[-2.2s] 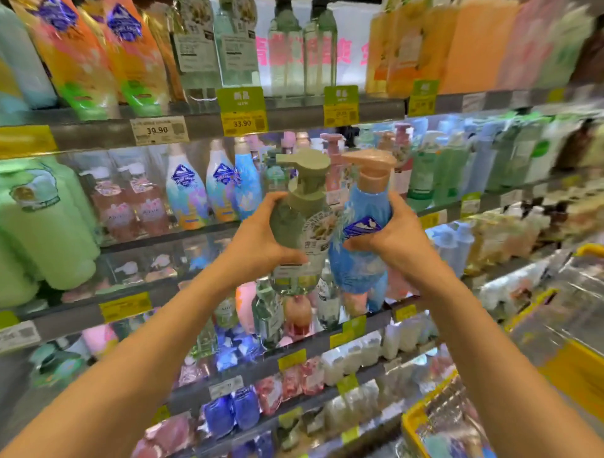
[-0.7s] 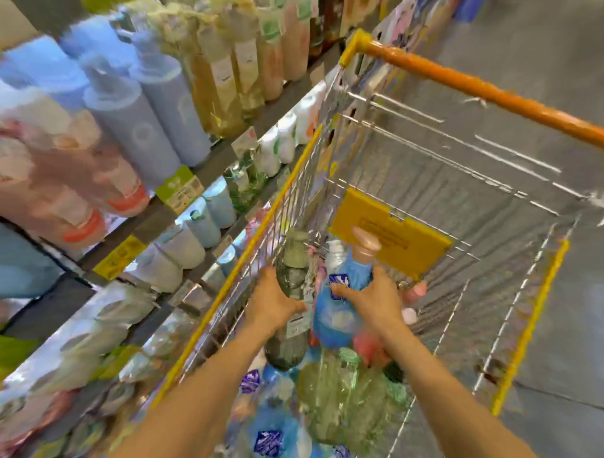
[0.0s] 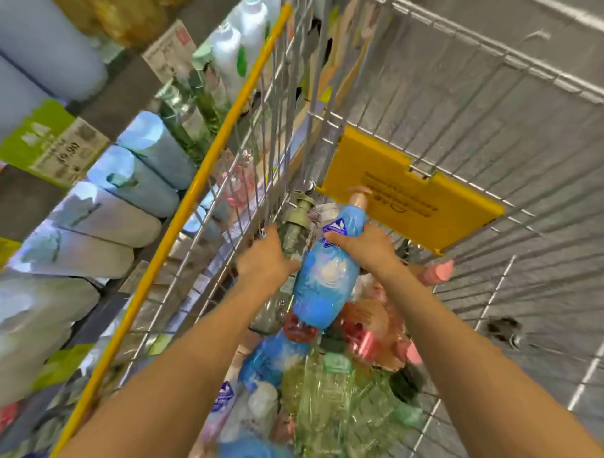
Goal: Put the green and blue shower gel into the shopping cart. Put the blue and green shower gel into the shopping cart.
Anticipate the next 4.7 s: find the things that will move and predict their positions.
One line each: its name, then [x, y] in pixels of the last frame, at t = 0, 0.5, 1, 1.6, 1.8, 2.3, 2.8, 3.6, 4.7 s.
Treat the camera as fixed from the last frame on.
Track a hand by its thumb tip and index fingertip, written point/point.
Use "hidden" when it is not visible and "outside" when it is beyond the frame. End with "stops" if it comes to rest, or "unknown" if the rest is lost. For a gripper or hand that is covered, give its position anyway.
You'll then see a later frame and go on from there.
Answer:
green shower gel bottle with olive pump: [285, 264] [284, 251] [219, 316] stops
blue Safeguard shower gel bottle: [329, 267] [319, 268] [306, 254] stops
left hand: [301, 260]/[274, 228] [284, 260]/[276, 246] [208, 285]/[208, 294] unknown
right hand: [325, 232]/[342, 245] [314, 259]/[333, 243] [320, 342]/[310, 351] unknown

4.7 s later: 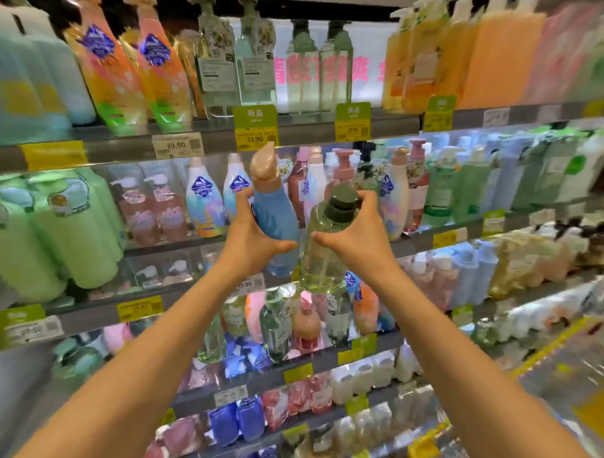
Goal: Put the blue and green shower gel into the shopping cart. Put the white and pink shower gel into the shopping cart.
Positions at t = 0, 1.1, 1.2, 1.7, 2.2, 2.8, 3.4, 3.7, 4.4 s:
blue Safeguard shower gel bottle: [275, 217] [581, 430] [571, 434] outside outside outside stops
clear green shower gel bottle with dark pump: [327, 241] outside outside [554, 454] outside outside stops
left hand: [297, 241]/[262, 194] outside/[556, 393] [602, 447]/[549, 400] outside/[505, 437] outside [461, 359]/[458, 366] [338, 359]/[336, 380] [316, 305]/[316, 310] [299, 211]/[295, 213]
right hand: [313, 231]/[344, 197] outside outside [541, 443]/[538, 426] [521, 436]/[525, 418] [515, 345]/[514, 350] [421, 358]/[409, 356] [407, 307]/[396, 308] [340, 211]/[350, 199]

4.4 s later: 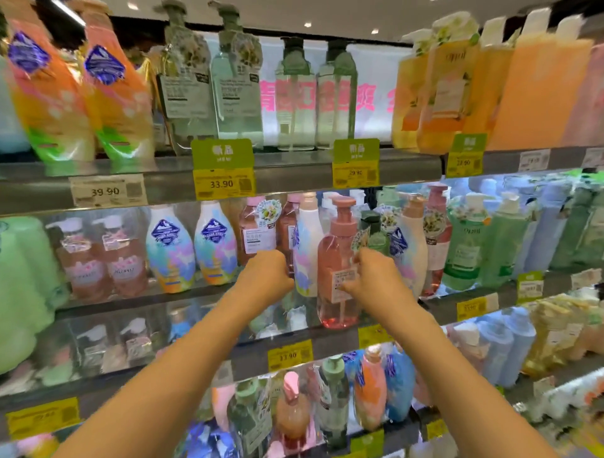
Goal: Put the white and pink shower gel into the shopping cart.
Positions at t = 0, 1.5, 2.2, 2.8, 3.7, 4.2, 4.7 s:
white Safeguard shower gel bottle: [307, 247] [285, 255] [295, 302] outside outside outside outside
large pink shower gel bottle: [338, 269] [339, 265] [394, 361] outside outside outside outside
left hand: [283, 276]/[278, 280] [301, 268]/[277, 229] [326, 338]/[285, 259] outside outside outside outside
right hand: [338, 281]/[352, 262] [324, 280]/[352, 257] [363, 394]/[417, 347] unknown

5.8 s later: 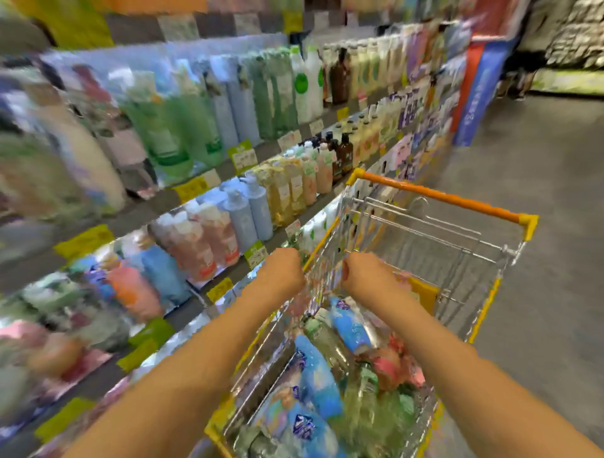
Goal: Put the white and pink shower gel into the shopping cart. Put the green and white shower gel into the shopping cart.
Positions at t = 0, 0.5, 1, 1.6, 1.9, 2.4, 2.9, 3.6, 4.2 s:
clear green shower gel bottle with dark pump: [31, 171] [31, 171] [31, 171] [31, 171] [31, 170] outside [57, 185] [286, 326] [302, 419]
white Safeguard shower gel bottle: [80, 156] [80, 156] [80, 156] [80, 156] [78, 152] [55, 129] [125, 150] [343, 341] [345, 419]
left hand: [297, 271]/[296, 273] outside outside [50, 188]/[26, 185] [59, 173]/[21, 153] [41, 174]/[3, 146] [129, 190]/[72, 139] [312, 338]/[284, 282] [317, 429]/[301, 381]
right hand: [350, 274]/[349, 277] [94, 353]/[106, 353] [36, 289]/[41, 295] [62, 173]/[83, 155] [68, 166]/[97, 142] [52, 157]/[88, 137] [142, 182]/[174, 150] [334, 350]/[382, 320] [339, 432]/[368, 421]

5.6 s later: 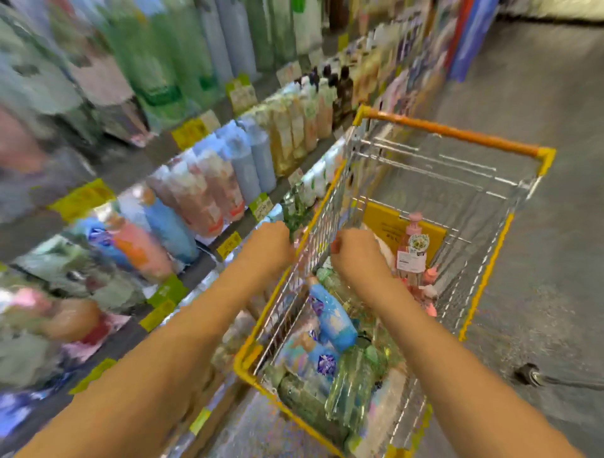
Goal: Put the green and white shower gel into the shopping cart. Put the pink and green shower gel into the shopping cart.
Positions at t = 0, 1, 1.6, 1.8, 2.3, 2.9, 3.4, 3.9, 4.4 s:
small pale pink shower gel bottle: outside outside outside outside outside [209, 142] [316, 243] [319, 327] [323, 347]
green shower gel bottle with olive pump: [42, 85] [42, 85] [38, 87] [31, 89] [28, 85] [266, 145] [370, 260] [367, 342] [356, 362]
left hand: [285, 241]/[277, 245] outside [15, 116]/outside [13, 117]/outside outside [234, 153]/[207, 116] [331, 252]/[319, 225] [338, 330]/[323, 315] [343, 344]/[326, 332]
right hand: [339, 250]/[338, 250] [23, 105]/[37, 99] [6, 71]/[28, 40] outside/[10, 33] outside/[13, 43] [235, 144]/[274, 89] [352, 255]/[387, 224] [356, 324]/[382, 307] [347, 338]/[358, 331]

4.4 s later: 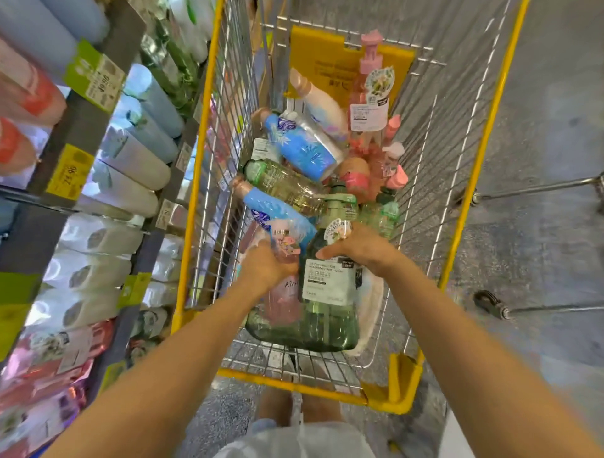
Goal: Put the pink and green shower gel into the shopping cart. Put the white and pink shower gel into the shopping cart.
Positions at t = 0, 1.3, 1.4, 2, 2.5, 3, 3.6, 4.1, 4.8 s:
small pale pink shower gel bottle: [284, 274] hidden hidden hidden hidden hidden hidden hidden outside
green shower gel bottle with olive pump: [330, 279] hidden hidden hidden hidden hidden hidden hidden outside

